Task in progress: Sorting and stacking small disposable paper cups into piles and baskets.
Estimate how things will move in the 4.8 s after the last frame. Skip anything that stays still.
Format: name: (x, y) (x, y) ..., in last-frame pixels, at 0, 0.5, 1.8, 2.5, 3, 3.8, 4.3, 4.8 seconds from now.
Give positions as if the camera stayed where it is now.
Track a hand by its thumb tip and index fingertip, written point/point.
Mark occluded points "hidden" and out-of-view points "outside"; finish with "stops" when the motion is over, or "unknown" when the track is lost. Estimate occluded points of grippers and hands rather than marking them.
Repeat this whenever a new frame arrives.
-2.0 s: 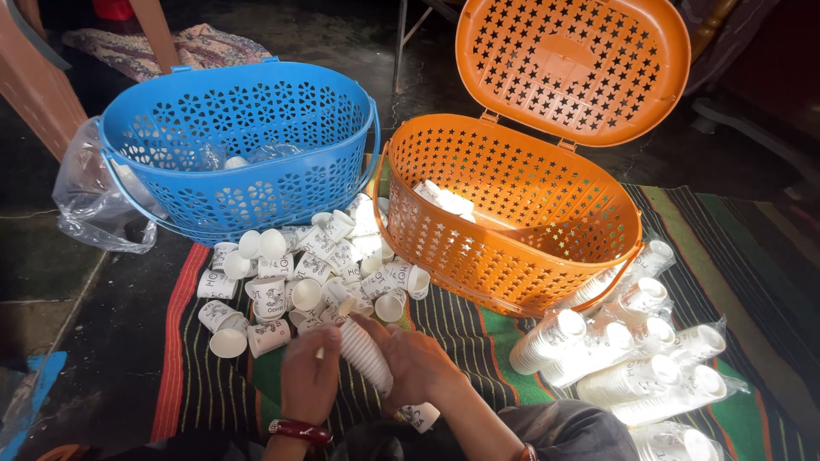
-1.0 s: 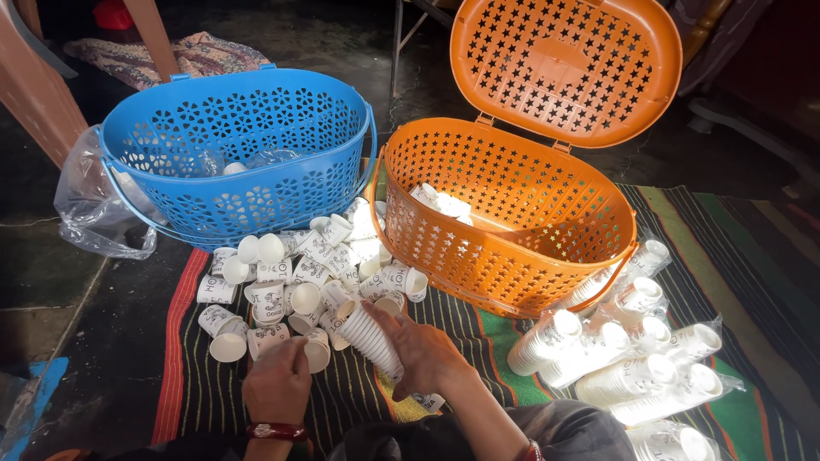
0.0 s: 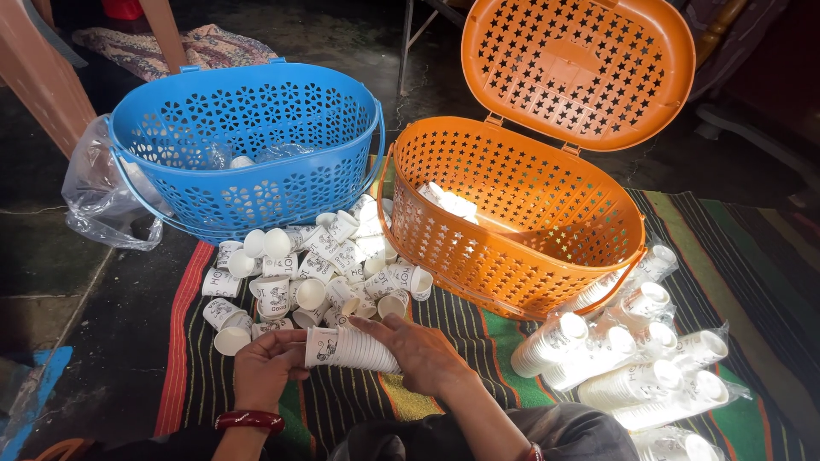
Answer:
tall stack of paper cups: (365, 350) (383, 361) (415, 296) (424, 308) (396, 344) (392, 369) stops
clear plastic sleeve: hidden hidden hidden (308, 162) (328, 334) (318, 324) (329, 314) (359, 316)
left hand: (304, 347)/(305, 335) (324, 339)/(338, 332) (302, 146)/(292, 142) (270, 166)/(271, 156) (296, 355)/(284, 308) (266, 339)/(259, 305) (259, 331)/(256, 321) (243, 330)/(258, 330)
right hand: (409, 378)/(352, 317) (400, 431)/(360, 300) (404, 385)/(374, 285) (405, 383)/(397, 270) (379, 395)/(399, 286) (368, 352)/(369, 321) (400, 316)/(401, 299) (448, 273)/(442, 274)

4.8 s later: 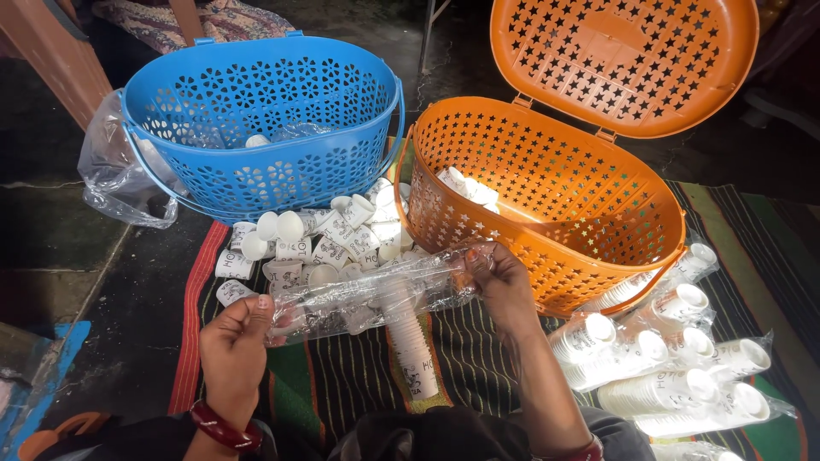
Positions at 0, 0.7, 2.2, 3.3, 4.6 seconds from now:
tall stack of paper cups: (409, 341) (409, 341) (452, 255) (403, 286) (376, 309)
clear plastic sleeve: (378, 295) (362, 291) (328, 340) (274, 372) (223, 375)
left hand: (266, 303)/(280, 303) (380, 333)/(328, 279) (348, 346)/(330, 279) (372, 347)/(345, 291) (360, 330)/(347, 265)
right hand: (469, 256)/(463, 256) (460, 256)/(421, 269) (415, 282)/(428, 259) (364, 319)/(375, 289) (368, 313)/(400, 265)

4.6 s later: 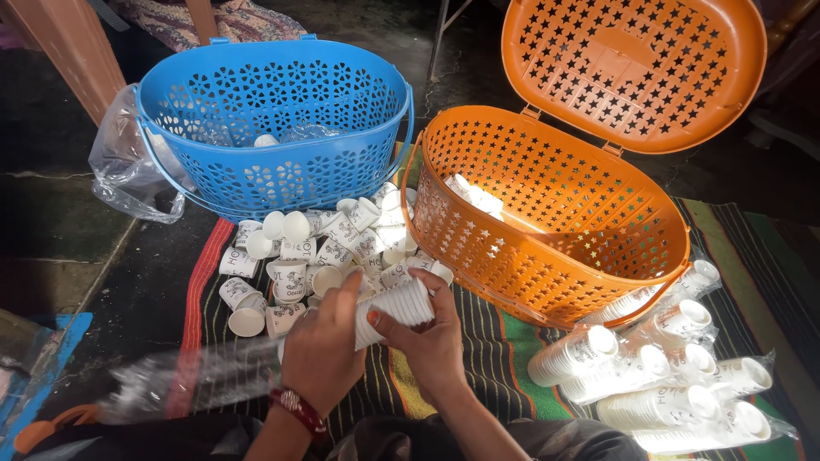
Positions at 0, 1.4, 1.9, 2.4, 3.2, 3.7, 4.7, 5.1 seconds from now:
tall stack of paper cups: (384, 315) (355, 290) (374, 287) (394, 276) (399, 275) (369, 254) (435, 327) (424, 299)
clear plastic sleeve: (231, 374) (168, 227) (296, 146) (378, 147) (373, 195) (360, 210) (438, 310) (427, 293)
left hand: (366, 334)/(355, 269) (314, 220)/(332, 221) (382, 239)/(383, 241) (426, 285)/(422, 277) (436, 271)/(416, 253) (409, 283)/(397, 269) (414, 400)/(426, 336) (391, 362)/(387, 327)
right hand: (375, 318)/(408, 271) (398, 317)/(381, 290) (410, 311)/(386, 287) (427, 308)/(404, 291) (464, 300)/(421, 284) (456, 297)/(432, 284) (445, 270)/(418, 276) (417, 301)/(394, 289)

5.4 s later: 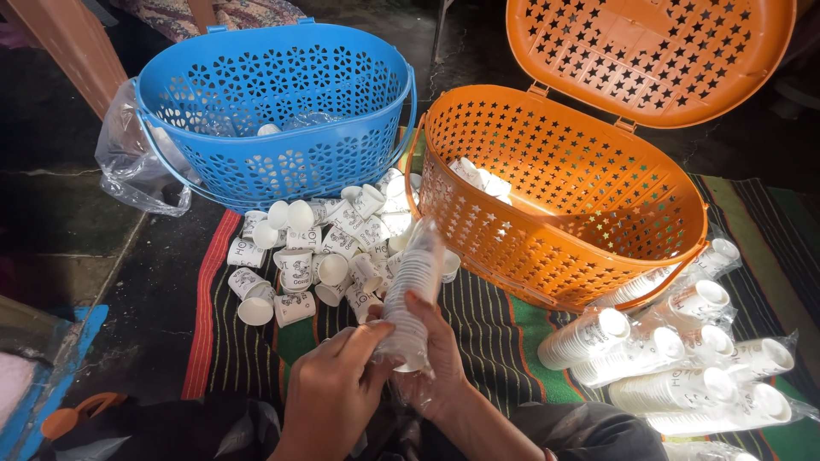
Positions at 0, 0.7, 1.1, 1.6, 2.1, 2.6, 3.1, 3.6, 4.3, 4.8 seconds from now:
tall stack of paper cups: (413, 297) (402, 312) (386, 334) (390, 317) (384, 332) (394, 332) (398, 335) (355, 319) (508, 292) (515, 293)
clear plastic sleeve: (413, 301) (399, 302) (391, 321) (398, 303) (387, 327) (395, 329) (398, 335) (355, 319) (508, 292) (518, 288)
left hand: (389, 359)/(385, 325) (390, 261)/(394, 257) (385, 306)/(382, 288) (409, 330)/(380, 262) (400, 346)/(384, 301) (392, 333)/(385, 303) (412, 349)/(388, 284) (326, 296)/(299, 275) (486, 313)/(477, 301) (508, 337)/(477, 304)
right hand: (413, 296)/(384, 299) (391, 371)/(408, 255) (391, 327)/(392, 304) (405, 295)/(403, 270) (402, 332)/(391, 310) (386, 328)/(392, 311) (395, 367)/(406, 310) (381, 362)/(399, 271) (499, 295)/(534, 260) (510, 291)/(547, 252)

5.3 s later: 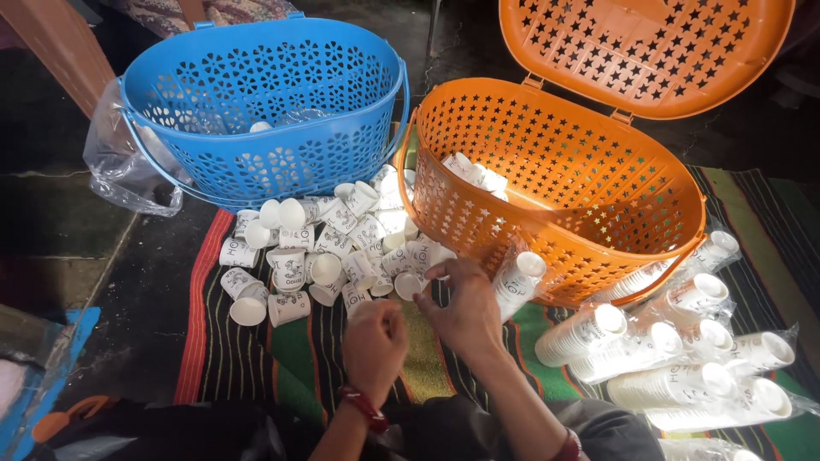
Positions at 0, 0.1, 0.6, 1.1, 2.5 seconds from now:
white printed paper cup: (356, 297) (356, 297) (364, 303) (378, 315) (412, 306)
white printed paper cup: (360, 266) (360, 266) (360, 266) (360, 266) (383, 280)
left hand: (399, 317)/(394, 308) (378, 307)/(366, 303) (361, 310)/(355, 307) (363, 306)/(359, 306) (367, 296)/(374, 266)
right hand: (417, 298)/(434, 279) (407, 302)/(424, 285) (400, 319)/(415, 299) (375, 348)/(374, 294) (403, 334)/(417, 291)

